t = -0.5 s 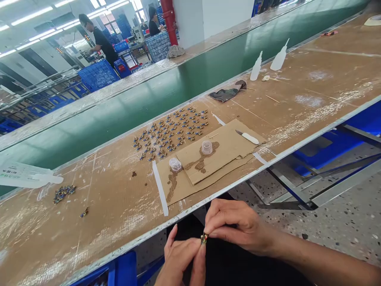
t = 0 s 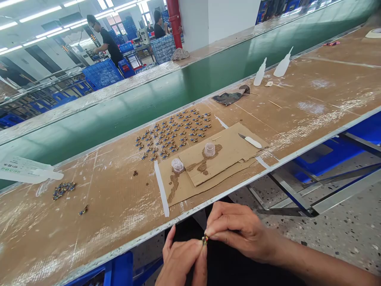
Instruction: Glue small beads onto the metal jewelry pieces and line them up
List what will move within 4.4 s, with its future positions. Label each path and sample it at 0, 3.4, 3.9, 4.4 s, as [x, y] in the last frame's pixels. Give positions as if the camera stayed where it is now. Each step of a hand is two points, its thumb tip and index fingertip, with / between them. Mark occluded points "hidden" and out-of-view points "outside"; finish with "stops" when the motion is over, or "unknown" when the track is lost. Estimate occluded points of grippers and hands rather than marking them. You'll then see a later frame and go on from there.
right hand: [213, 238]/[205, 239] [211, 230]/[205, 230] [211, 237]/[205, 234] [215, 239]/[206, 236]

